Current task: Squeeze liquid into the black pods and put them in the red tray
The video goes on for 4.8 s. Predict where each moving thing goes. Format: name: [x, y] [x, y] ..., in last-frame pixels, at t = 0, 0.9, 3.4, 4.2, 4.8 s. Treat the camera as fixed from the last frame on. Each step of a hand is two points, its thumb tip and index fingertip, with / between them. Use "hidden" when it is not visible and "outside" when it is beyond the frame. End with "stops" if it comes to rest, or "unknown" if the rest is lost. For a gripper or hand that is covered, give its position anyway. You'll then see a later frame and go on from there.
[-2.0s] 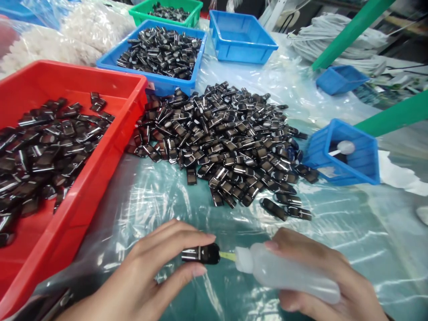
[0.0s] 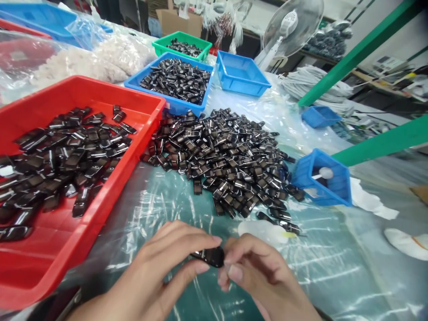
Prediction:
left hand: [201, 260]/[221, 245] [104, 193]/[64, 119] [223, 249]/[230, 237] [221, 255]/[227, 245] [223, 262]/[228, 249]

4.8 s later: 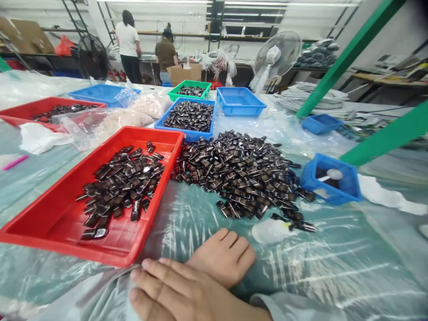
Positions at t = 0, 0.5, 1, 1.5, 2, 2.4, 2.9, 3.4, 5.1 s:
translucent squeeze bottle with yellow nozzle: [271, 232] [271, 232] [271, 232] [271, 233] [274, 231] [281, 244] [294, 254] [290, 260] [290, 258]
glossy black pod: hidden [245, 229] [234, 213] [229, 216] [228, 214] [221, 223] [235, 208] [237, 217] [235, 216]
left hand: [248, 260]/[250, 248] [236, 233]/[245, 236] [221, 220]/[233, 218] [227, 231]/[230, 230] [226, 225]/[226, 238] [221, 236]/[207, 249] [225, 237]/[238, 226] [233, 247]/[242, 236] [232, 250]/[242, 231]

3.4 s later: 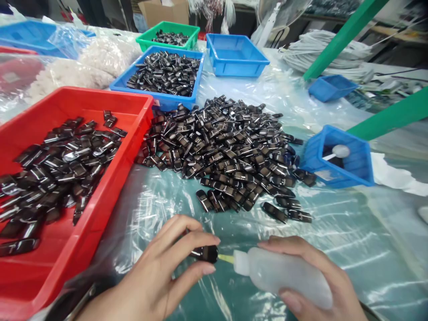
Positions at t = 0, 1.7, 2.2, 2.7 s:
left hand: [208, 259]/[220, 245] [205, 264]/[221, 236] [208, 268]/[220, 242] [206, 271]/[218, 244]

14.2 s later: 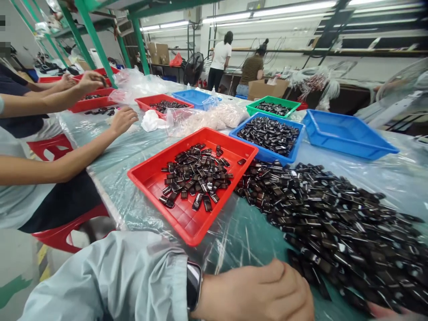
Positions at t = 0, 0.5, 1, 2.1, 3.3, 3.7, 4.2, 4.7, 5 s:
glossy black pod: hidden hidden hidden [311, 270] [311, 270] [300, 258] [299, 276] [305, 274] [304, 280]
left hand: [300, 299]/[305, 285] [298, 308]/[306, 297] outside/[317, 307] [315, 294]/[314, 317] [264, 207]/[263, 164] [309, 273]/[309, 255] [308, 282]/[313, 291] [298, 273]/[331, 278] [302, 287]/[335, 288]

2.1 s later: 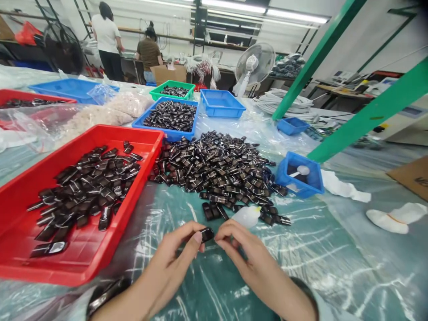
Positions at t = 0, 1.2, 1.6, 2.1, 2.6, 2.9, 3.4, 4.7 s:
translucent squeeze bottle with yellow nozzle: [245, 218] [245, 218] [243, 219] [239, 232] [254, 243] stops
glossy black pod: [208, 212] [208, 212] [207, 207] [202, 223] [199, 220] [200, 225] [205, 245] [204, 253]
left hand: [205, 230]/[210, 246] [134, 192]/[103, 149] [213, 213]/[211, 201] [207, 223]/[212, 226] [196, 223]/[214, 211] [201, 231]/[216, 216] [212, 253]/[225, 234] [207, 268]/[218, 245]
right hand: [221, 239]/[216, 247] [276, 231]/[278, 222] [237, 226]/[239, 212] [237, 235]/[231, 216] [248, 247]/[244, 229] [250, 243]/[244, 228] [260, 238]/[249, 233] [260, 242]/[249, 232]

